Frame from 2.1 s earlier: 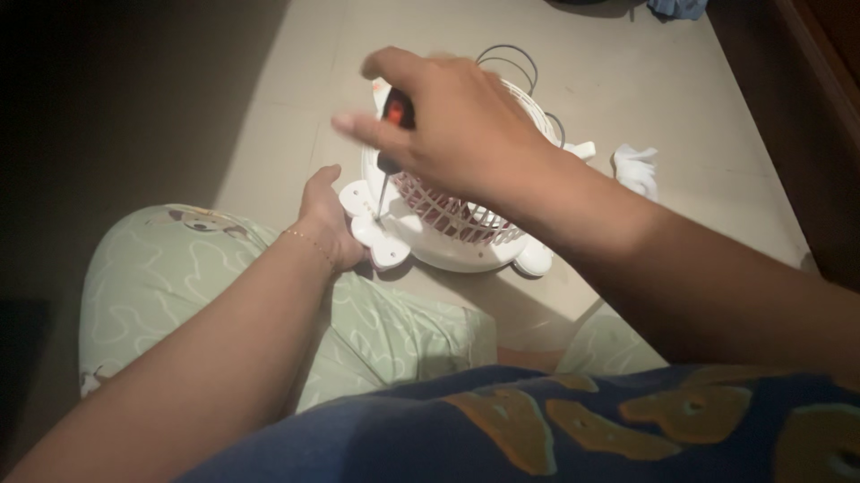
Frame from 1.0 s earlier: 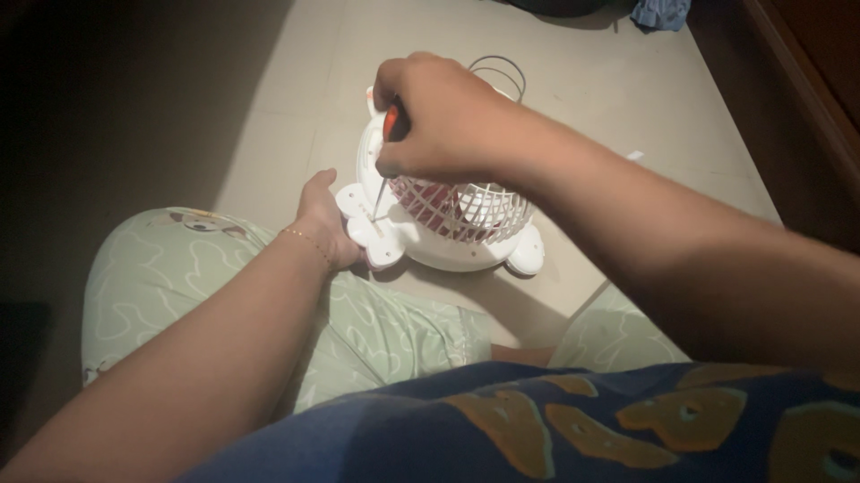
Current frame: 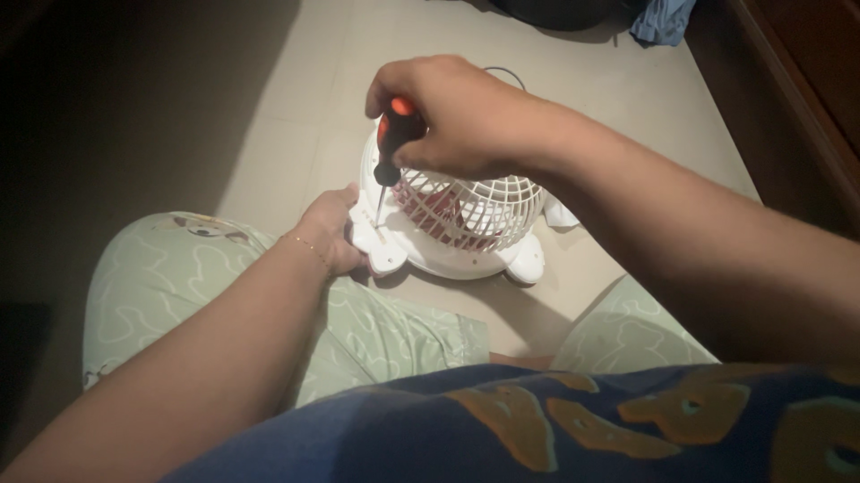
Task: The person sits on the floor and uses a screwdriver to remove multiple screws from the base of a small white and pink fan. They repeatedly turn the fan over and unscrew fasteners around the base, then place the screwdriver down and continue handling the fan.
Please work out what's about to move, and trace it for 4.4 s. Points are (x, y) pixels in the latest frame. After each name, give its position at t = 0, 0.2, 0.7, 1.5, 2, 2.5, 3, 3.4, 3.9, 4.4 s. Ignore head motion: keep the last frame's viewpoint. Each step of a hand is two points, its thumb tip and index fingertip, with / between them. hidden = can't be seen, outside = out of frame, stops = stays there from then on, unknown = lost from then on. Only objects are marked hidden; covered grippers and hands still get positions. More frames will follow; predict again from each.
small white and pink fan: (454, 197) (456, 199) (452, 200) (453, 205) (450, 201) (446, 197) (447, 196) (452, 188) (429, 178) (571, 163)
black and orange screwdriver: (390, 158) (398, 164) (396, 164) (422, 176) (417, 172) (411, 163) (417, 161) (652, 191) (528, 281) hidden
left hand: (355, 188)/(382, 197) (360, 189)/(387, 195) (359, 190)/(388, 196) (364, 197)/(390, 201) (358, 196)/(385, 200) (360, 189)/(390, 191) (368, 196)/(390, 209) (366, 192)/(382, 197) (347, 162)/(348, 176) (638, 170)/(596, 137)
right hand: (396, 157)/(376, 111) (377, 148)/(412, 128) (370, 144)/(395, 110) (425, 167)/(431, 126) (418, 165)/(425, 121) (404, 145)/(403, 99) (410, 134)/(439, 129) (701, 172)/(699, 175) (538, 241)/(551, 240) (659, 197)/(633, 162)

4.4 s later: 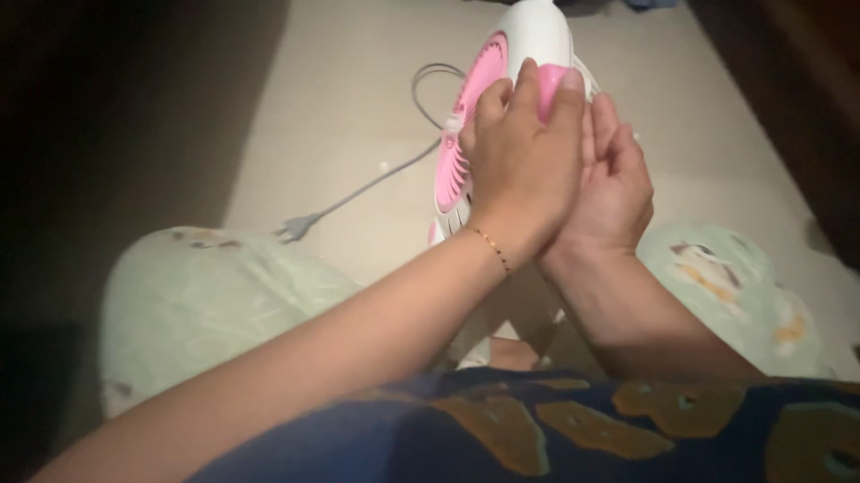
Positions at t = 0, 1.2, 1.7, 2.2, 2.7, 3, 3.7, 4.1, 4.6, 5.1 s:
small white and pink fan: (500, 94) hidden hidden (384, 147) (395, 143) (390, 157) (392, 170) stops
black and orange screwdriver: hidden (468, 279) (506, 88) (462, 80) (407, 70) (398, 103) (360, 131) (349, 139) (333, 146) (356, 155)
right hand: (619, 125)/(586, 87) (459, 263)/(496, 253) (526, 75)/(510, 80) unknown

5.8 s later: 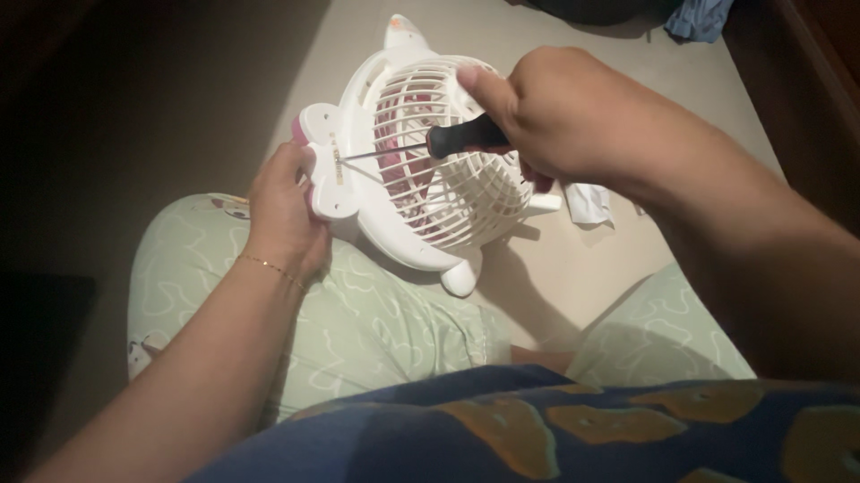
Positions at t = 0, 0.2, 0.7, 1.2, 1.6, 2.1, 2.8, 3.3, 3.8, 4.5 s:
small white and pink fan: (433, 161) (436, 163) (436, 158) (440, 153) (439, 151) (440, 149) (398, 102) (500, 105) (458, 86) (355, 110)
black and orange screwdriver: (447, 140) (441, 123) (437, 103) (437, 84) (448, 100) (457, 107) (518, 243) (506, 279) stops
left hand: (306, 152)/(318, 136) (307, 150)/(318, 138) (310, 140)/(332, 128) (314, 149)/(332, 133) (320, 145)/(335, 124) (325, 139)/(335, 117) (295, 58)/(290, 26) (527, 211)/(548, 158) (484, 79)/(489, 42) (226, 40)/(233, 49)
right hand: (468, 87)/(526, 153) (451, 110)/(478, 105) (442, 103)/(455, 76) (448, 95)/(454, 53) (470, 114)/(471, 83) (469, 124)/(486, 91) (524, 246)/(535, 275) (521, 149)/(487, 141) (535, 239)/(543, 249) (567, 244)/(568, 247)

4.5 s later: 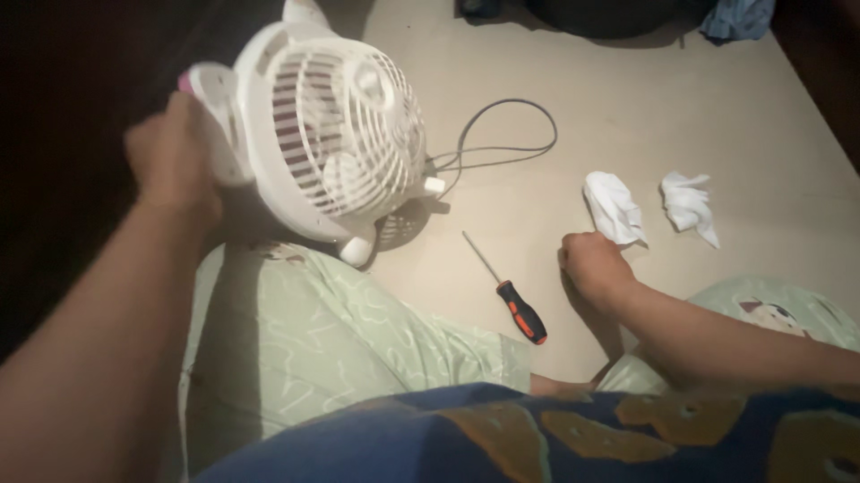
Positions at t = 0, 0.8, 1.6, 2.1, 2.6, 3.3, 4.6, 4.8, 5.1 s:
small white and pink fan: (327, 134) (404, 180) (422, 176) (418, 172) (408, 172) (400, 170) (407, 157) stops
black and orange screwdriver: (512, 298) (543, 292) (497, 210) (451, 190) (442, 185) (396, 189) (398, 181) (386, 177) (389, 172)
left hand: (194, 81)/(211, 89) (318, 185)/(359, 175) (371, 208)/(372, 212) (368, 199)/(363, 198) (354, 193)/(357, 194) (377, 226)/(328, 234) (381, 215)/(339, 221) stops
right hand: (566, 256)/(568, 259) (549, 306)/(547, 301) (512, 219)/(515, 200) (470, 197)/(466, 178) (460, 191)/(459, 174) (410, 198)/(411, 178) (388, 162)/(425, 170) (387, 172)/(392, 155) (378, 166)/(393, 140)

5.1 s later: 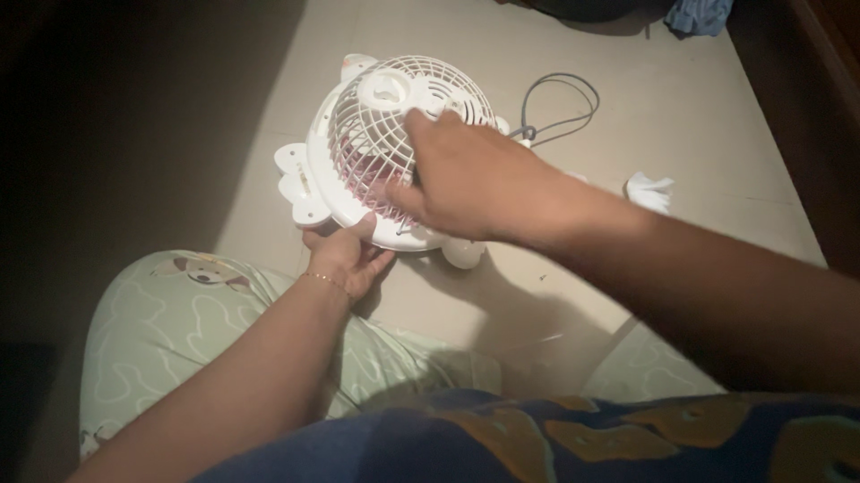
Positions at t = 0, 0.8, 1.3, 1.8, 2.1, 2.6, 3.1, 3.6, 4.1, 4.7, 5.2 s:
black and orange screwdriver: (414, 195) (417, 197) (413, 200) (410, 199) (412, 177) (413, 177) (414, 180) (410, 180) (412, 178) (421, 183) (422, 183)
left hand: (374, 222)/(316, 222) (372, 222)/(304, 229) (370, 221)/(309, 224) (370, 220)/(309, 224) (369, 220)/(304, 226) (369, 219)/(307, 222) (370, 219)/(308, 220) (370, 218)/(313, 217) (368, 221)/(314, 220) (368, 214)/(360, 209) (368, 217)/(330, 211)
right hand: (399, 185)/(415, 151) (408, 166)/(419, 140) (403, 178)/(428, 153) (400, 182)/(429, 158) (390, 191)/(400, 137) (399, 192)/(410, 161) (419, 186)/(402, 138) (413, 179)/(399, 141) (425, 171)/(413, 135) (428, 190)/(404, 143) (429, 194)/(385, 128)

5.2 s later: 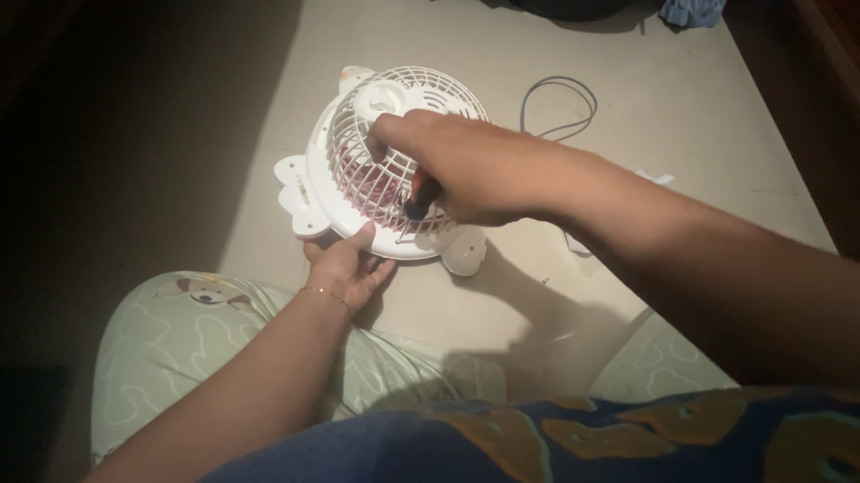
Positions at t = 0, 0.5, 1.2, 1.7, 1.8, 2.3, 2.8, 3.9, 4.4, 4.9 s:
small white and pink fan: (399, 164) (400, 164) (399, 161) (400, 159) (400, 160) (406, 161) (360, 133) (488, 163) (426, 203) (426, 202)
black and orange screwdriver: (419, 201) (405, 197) (412, 190) (417, 186) (424, 184) (546, 173) (528, 207) (568, 263) stops
left hand: (372, 230)/(336, 225) (374, 228)/(323, 228) (374, 217)/(365, 213) (353, 212)/(365, 211) (353, 207)/(370, 209) (358, 201)/(383, 206) (322, 173)/(314, 165) (448, 170)/(419, 144) (378, 235)/(383, 229) (386, 234)/(396, 228)
right hand: (424, 213)/(382, 153) (409, 206)/(382, 165) (385, 217)/(386, 152) (408, 195)/(399, 140) (404, 184)/(423, 140) (573, 187)/(574, 163) (511, 211)/(510, 216) (534, 309)/(551, 311) (601, 296)/(613, 309) (609, 272)/(596, 274)

